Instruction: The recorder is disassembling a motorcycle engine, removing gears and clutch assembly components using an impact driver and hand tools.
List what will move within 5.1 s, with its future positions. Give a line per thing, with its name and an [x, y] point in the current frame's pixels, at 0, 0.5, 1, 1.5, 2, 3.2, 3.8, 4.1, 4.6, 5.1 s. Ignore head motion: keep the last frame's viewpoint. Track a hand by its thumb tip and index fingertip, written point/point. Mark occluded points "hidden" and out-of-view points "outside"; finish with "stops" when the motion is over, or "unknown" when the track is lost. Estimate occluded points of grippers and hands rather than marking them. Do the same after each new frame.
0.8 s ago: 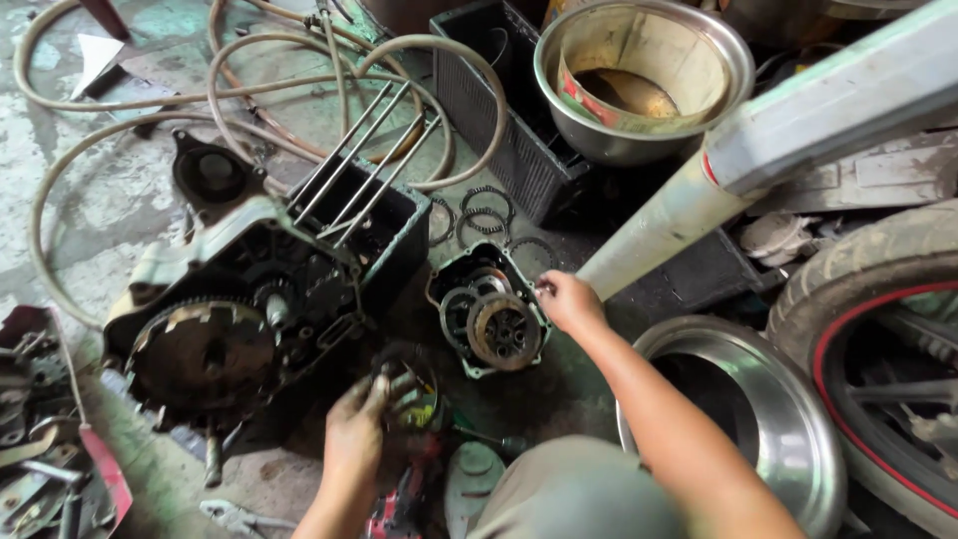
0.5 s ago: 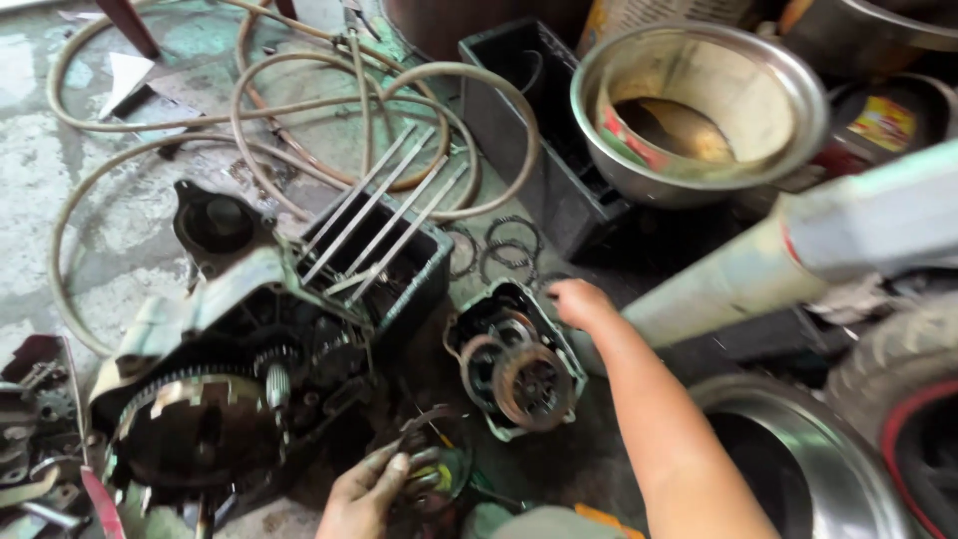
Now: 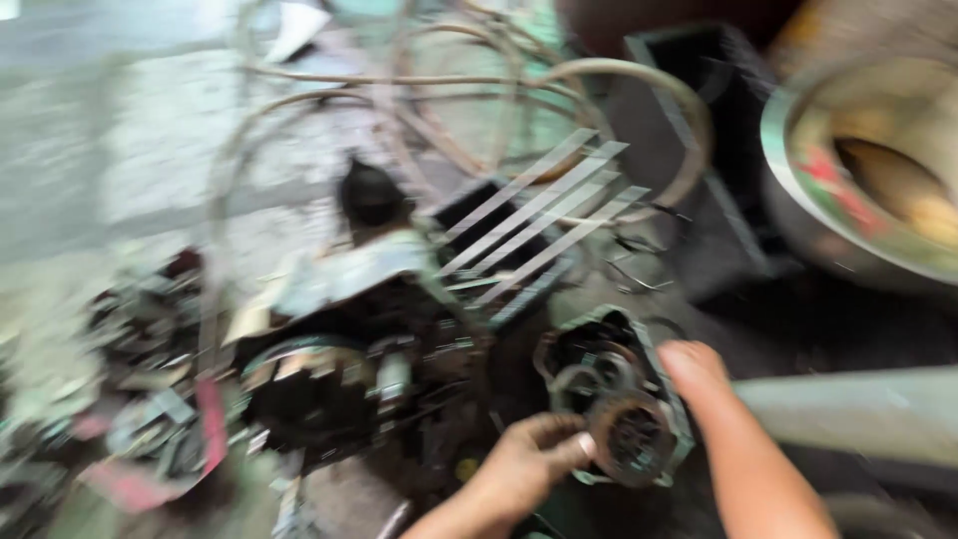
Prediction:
thin dark clutch plate ring: [659, 338] [653, 368] [644, 414] hidden hidden hidden hidden hidden hidden hidden
left hand: [591, 438]/[594, 423] outside outside/[319, 510] [306, 407]/[320, 371] [311, 389]/[313, 361] [341, 364]/[337, 326] [327, 431]/[307, 410] [265, 396]/[259, 394] [364, 423]/[362, 410] [325, 389]/[321, 401]
right hand: [675, 364]/[671, 362] [702, 329]/[705, 310] [651, 453]/[647, 426] [350, 444]/[329, 407] [344, 395]/[331, 368] [374, 393]/[373, 393] [378, 405]/[383, 400] [374, 392]/[382, 393] [375, 386]/[377, 384] [348, 403]/[342, 390]

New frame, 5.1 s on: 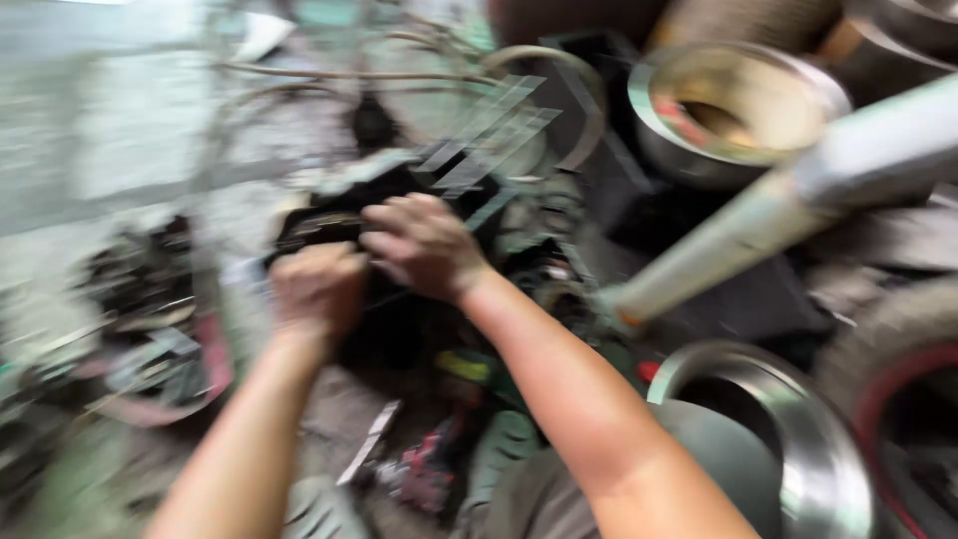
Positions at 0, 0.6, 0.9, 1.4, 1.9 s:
thin dark clutch plate ring: hidden [610, 364] [591, 381] [603, 397] hidden
small metal clutch nut: hidden [352, 278] [468, 310] [521, 271] hidden
left hand: [355, 264]/[351, 275] [379, 299]/[353, 282] [490, 321]/[478, 319] [517, 284]/[525, 273] [509, 273]/[516, 264]
right hand: [384, 250]/[382, 236] [598, 375]/[608, 373] [582, 403]/[583, 404] [587, 427]/[585, 415] [595, 376]/[604, 368]

